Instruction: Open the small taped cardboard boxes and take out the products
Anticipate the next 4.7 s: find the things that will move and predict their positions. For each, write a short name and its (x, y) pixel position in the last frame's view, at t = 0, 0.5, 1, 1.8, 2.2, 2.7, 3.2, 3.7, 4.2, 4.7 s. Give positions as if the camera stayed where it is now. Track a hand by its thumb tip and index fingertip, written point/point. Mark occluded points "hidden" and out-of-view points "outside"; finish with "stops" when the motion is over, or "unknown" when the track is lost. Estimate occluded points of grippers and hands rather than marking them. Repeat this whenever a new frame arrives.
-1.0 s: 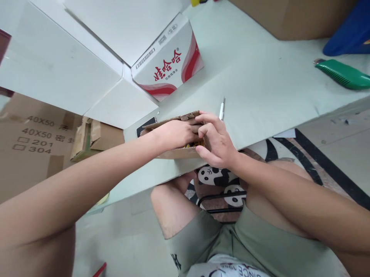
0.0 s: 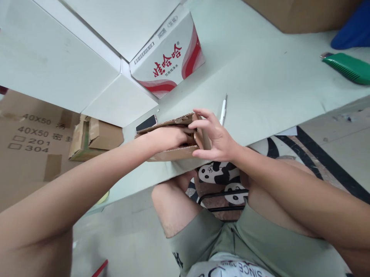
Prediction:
small brown cardboard box with torn flaps: (176, 140) (174, 140) (180, 138) (183, 138) (181, 137) (180, 136) (176, 139) (200, 123) (183, 102) (182, 105)
yellow COME ON product box: hidden hidden hidden (179, 133) (178, 133) (164, 137) (172, 136) (162, 124) (165, 151) (168, 168)
left hand: (187, 143)/(193, 147) (188, 143)/(194, 145) (184, 137)/(191, 141) (144, 143)/(152, 143) (158, 140)/(170, 147) (152, 141)/(146, 151) (179, 138)/(167, 130) (162, 135)/(133, 93) unknown
right hand: (191, 153)/(188, 130) (202, 134)/(201, 127) (207, 128)/(204, 117) (208, 128)/(206, 118) (208, 129)/(206, 119) (208, 130)/(204, 120) (191, 155)/(193, 147) (189, 149)/(192, 142) (193, 130)/(193, 109) (175, 175)/(176, 155)

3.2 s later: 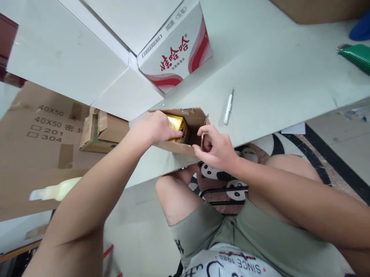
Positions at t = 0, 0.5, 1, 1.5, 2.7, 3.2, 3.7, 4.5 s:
small brown cardboard box with torn flaps: (180, 131) (205, 116) (189, 95) stops
yellow COME ON product box: (176, 129) (168, 115) (168, 142) (169, 161) (130, 133) (116, 41) outside hidden
left hand: (184, 130)/(172, 123) (169, 124)/(142, 83) unknown
right hand: (195, 146)/(197, 138) (193, 141)/(196, 134) (197, 123)/(199, 101) (179, 165)/(180, 147) (135, 156)/(138, 119) (103, 39)/(118, 47) outside unknown

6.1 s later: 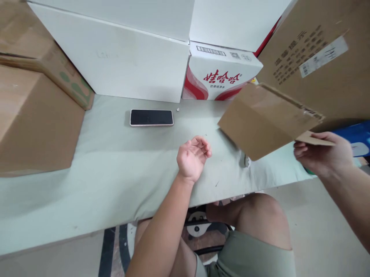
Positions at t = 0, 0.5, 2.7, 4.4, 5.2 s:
small brown cardboard box with torn flaps: (269, 121) (269, 92) (274, 107) stops
small brown cardboard box with clear tape: (36, 123) (36, 123) (169, 136) (238, 171) (235, 167)
white utility knife: (247, 161) (247, 161) (247, 161) (263, 149) (291, 189)
right hand: (303, 139)/(311, 137) (285, 97)/(283, 102) (178, 119)/(156, 93) (262, 149)/(255, 142) (262, 186)/(260, 176)

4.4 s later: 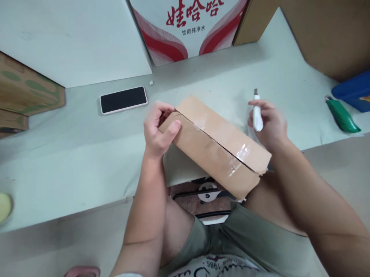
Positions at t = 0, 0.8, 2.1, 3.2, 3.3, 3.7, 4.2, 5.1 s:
small brown cardboard box with clear tape: (215, 148) (207, 145) (205, 146) (204, 146) (204, 146) (204, 147) (205, 147) (216, 156)
white utility knife: (257, 112) (257, 174) (259, 171) (257, 171) (255, 171) (251, 172) (269, 176) (306, 115)
left hand: (176, 120)/(175, 114) (180, 132)/(180, 119) (181, 132)/(181, 118) (181, 131)/(181, 118) (181, 132)/(181, 118) (181, 131)/(181, 117) (181, 131)/(181, 117) (166, 134)/(166, 132)
right hand: (258, 113)/(250, 105) (215, 172)/(220, 156) (220, 158)/(207, 147) (220, 156)/(207, 148) (219, 157)/(207, 148) (215, 156)/(203, 147) (229, 157)/(215, 152) (288, 106)/(300, 96)

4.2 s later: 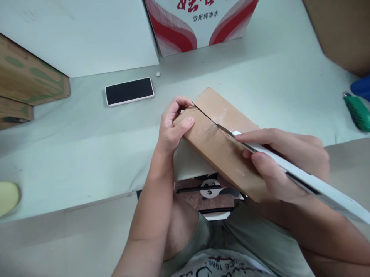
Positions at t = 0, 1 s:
small brown cardboard box with clear tape: (219, 141) (235, 149)
white utility knife: (295, 172) (333, 108)
left hand: (194, 122)/(192, 109) (180, 125)/(178, 124)
right hand: (248, 151)/(232, 146) (313, 98)/(327, 87)

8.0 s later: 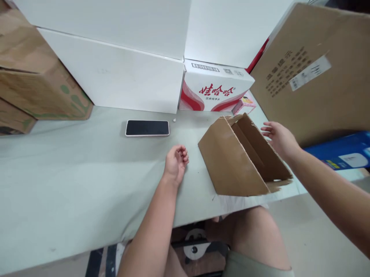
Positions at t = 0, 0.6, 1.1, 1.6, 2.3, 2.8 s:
small brown cardboard box with clear tape: (242, 155) (256, 135) (268, 119) (258, 101) (237, 97) (237, 97)
left hand: (181, 146)/(183, 150) (177, 148)/(179, 151) (182, 143)/(184, 147) (185, 142)/(186, 146) (156, 142)/(157, 150) (116, 147)/(123, 155)

